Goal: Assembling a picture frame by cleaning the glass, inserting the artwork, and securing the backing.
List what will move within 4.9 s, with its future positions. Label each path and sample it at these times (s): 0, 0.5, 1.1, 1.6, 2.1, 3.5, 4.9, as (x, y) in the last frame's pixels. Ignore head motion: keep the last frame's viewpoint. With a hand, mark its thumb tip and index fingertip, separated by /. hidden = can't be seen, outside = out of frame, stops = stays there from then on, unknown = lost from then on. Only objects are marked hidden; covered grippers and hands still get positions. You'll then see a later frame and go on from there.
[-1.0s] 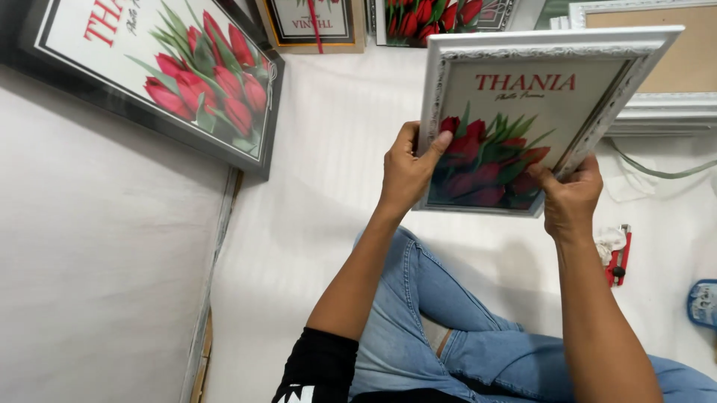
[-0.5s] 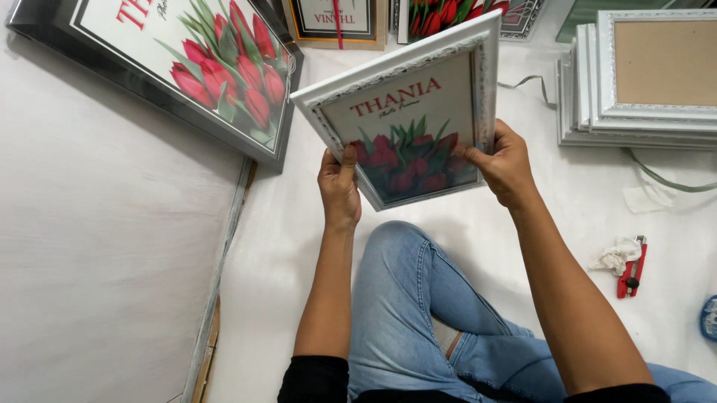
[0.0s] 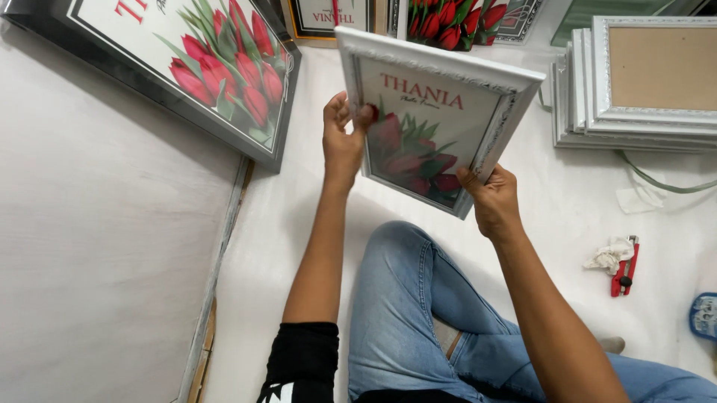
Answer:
white picture frame with tulip print: (426, 125) (366, 100) (280, 94) (233, 91) (244, 99) (267, 112) (267, 112)
white ornate picture frame with plain brown panel: (674, 68) (674, 68) (674, 68) (674, 68) (674, 68) (674, 68) outside
left hand: (368, 110)/(354, 102) (388, 143)/(347, 113) (259, 129)/(245, 121) (209, 122)/(197, 111) (223, 128)/(211, 118) (460, 194)/(454, 214) (524, 189)/(505, 167)
right hand: (451, 169)/(455, 167) (377, 181)/(394, 162) (346, 188)/(368, 148) (325, 221)/(337, 188) (329, 223)/(334, 204) (531, 255)/(534, 243) (642, 113)/(637, 136)

